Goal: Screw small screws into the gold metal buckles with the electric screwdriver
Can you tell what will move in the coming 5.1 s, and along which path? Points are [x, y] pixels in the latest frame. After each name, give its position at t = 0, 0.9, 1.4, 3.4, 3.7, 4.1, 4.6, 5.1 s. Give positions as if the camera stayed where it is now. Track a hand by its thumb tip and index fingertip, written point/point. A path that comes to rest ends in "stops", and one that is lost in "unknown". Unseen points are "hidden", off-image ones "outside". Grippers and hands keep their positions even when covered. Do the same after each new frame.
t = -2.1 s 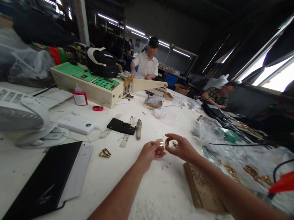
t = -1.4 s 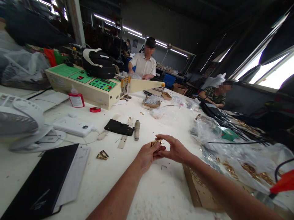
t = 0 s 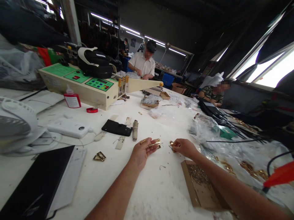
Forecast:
stack of gold metal buckles: [152, 144] [150, 143] [151, 143] [151, 147] [148, 144] [148, 147] [144, 148] [144, 147]
small bunch of gold buckles: [172, 144] [167, 148] [173, 141] hidden [162, 137] [156, 143] [154, 144] [154, 146]
left hand: [151, 138]/[152, 140] [148, 136]/[147, 136] [148, 137]/[149, 138] [149, 141]/[149, 143] [148, 137]/[148, 139] stops
right hand: [174, 147]/[175, 148] [168, 150]/[165, 148] [174, 144]/[171, 142] [165, 153]/[166, 154] [162, 139]/[161, 139] [158, 144]/[157, 144] [156, 145]/[156, 146] [158, 147]/[158, 148]

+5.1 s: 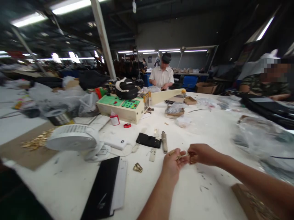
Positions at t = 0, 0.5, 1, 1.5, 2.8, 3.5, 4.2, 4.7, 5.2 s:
small bunch of gold buckles: [189, 156] [190, 159] [190, 162] [190, 162] [195, 161] [193, 168] [191, 149] [190, 153] hidden
left hand: [180, 148]/[180, 150] [179, 150]/[180, 152] [179, 150]/[180, 151] [179, 151]/[180, 151] [182, 148]/[182, 149] [181, 147]/[180, 148] [184, 149]/[184, 150] [183, 150]/[186, 150] [186, 152]/[187, 150]
right hand: [194, 158]/[194, 159] [193, 158]/[192, 159] [193, 165]/[190, 165] [192, 163]/[192, 164] [193, 155]/[199, 164] [193, 171]/[190, 160] [188, 151]/[189, 145] [186, 155]/[188, 152] [189, 158]/[186, 153]

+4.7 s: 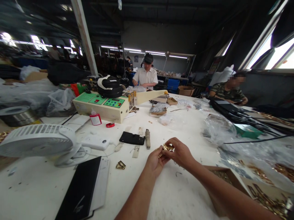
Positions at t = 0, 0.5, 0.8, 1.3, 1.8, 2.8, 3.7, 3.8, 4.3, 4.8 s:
stack of gold metal buckles: [163, 152] [161, 149] [163, 148] [165, 149] [165, 150] [202, 164] [231, 174] [228, 171] [223, 169] [225, 171]
left hand: [162, 146]/[165, 146] [165, 147]/[166, 146] [167, 149]/[166, 145] [169, 150]/[168, 147] [170, 150]/[168, 147] [205, 167]/[202, 162] [241, 177]/[230, 171] [238, 175]/[227, 169] [232, 172]/[221, 167] [234, 173]/[222, 167]
right hand: [165, 150]/[166, 147] [167, 152]/[165, 148] [170, 152]/[169, 140] [173, 154]/[171, 144] [176, 156]/[174, 145] outside outside/[291, 167] outside [290, 158]/[284, 168] [291, 159]/[289, 170]

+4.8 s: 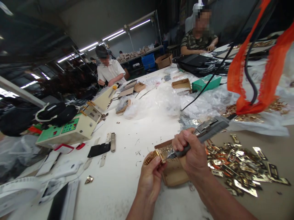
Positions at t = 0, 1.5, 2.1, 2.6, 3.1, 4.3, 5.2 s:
stack of gold metal buckles: [154, 157] [159, 159] [162, 158] [211, 147] [210, 146] [168, 160] [164, 155]
grey electric screwdriver: [200, 136] [208, 133] [201, 131] hidden hidden [218, 134] [216, 133]
left hand: [159, 157]/[156, 152] [165, 160]/[161, 156] [167, 160]/[163, 155] [235, 150]/[215, 142] [230, 150]/[211, 142] [178, 162]/[169, 157] [171, 155]/[166, 152]
right hand: [184, 131]/[189, 140] [190, 127]/[194, 137] [188, 124]/[188, 133] unknown

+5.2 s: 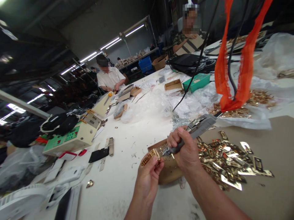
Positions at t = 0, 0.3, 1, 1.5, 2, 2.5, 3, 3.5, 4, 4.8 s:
stack of gold metal buckles: [151, 156] [152, 157] [151, 157] [152, 157] [153, 158] [153, 156] [153, 157] [152, 158] [151, 158] [173, 151]
grey electric screwdriver: [191, 134] [193, 134] [193, 134] [194, 134] [196, 135] [198, 132] [197, 132] [198, 133] [197, 133] [186, 128]
left hand: [157, 156]/[154, 153] [157, 156]/[154, 153] [158, 157]/[154, 154] [157, 158]/[154, 155] [157, 160]/[155, 157] [158, 156]/[155, 153] [158, 157]/[156, 154] [158, 157]/[155, 154] [158, 156]/[154, 154] [188, 152]/[176, 146]
right hand: [179, 128]/[182, 135] [181, 128]/[184, 136] [178, 129]/[183, 137] [182, 128]/[185, 137] [183, 131]/[187, 137] [186, 127]/[187, 136] [184, 127]/[186, 134] [181, 129]/[185, 137] [178, 130]/[182, 137] [175, 121]/[175, 132]

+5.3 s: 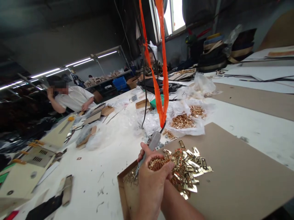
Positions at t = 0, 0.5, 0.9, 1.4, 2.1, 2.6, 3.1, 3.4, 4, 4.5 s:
stack of gold metal buckles: [160, 163] [128, 185] [104, 207] [117, 194] [118, 194] [117, 197] [122, 196] [122, 197] [121, 197] [152, 172]
grey electric screwdriver: [151, 150] [152, 153] [147, 157] [148, 157] [149, 157] [151, 154] [153, 155] [153, 154] [155, 153] [152, 148]
left hand: [174, 162]/[163, 157] [138, 182]/[134, 179] [117, 198]/[114, 198] [124, 189]/[124, 187] [126, 188]/[124, 186] [126, 191]/[124, 189] [131, 192]/[128, 190] [131, 192]/[128, 190] [131, 192]/[127, 191] [165, 172]/[156, 166]

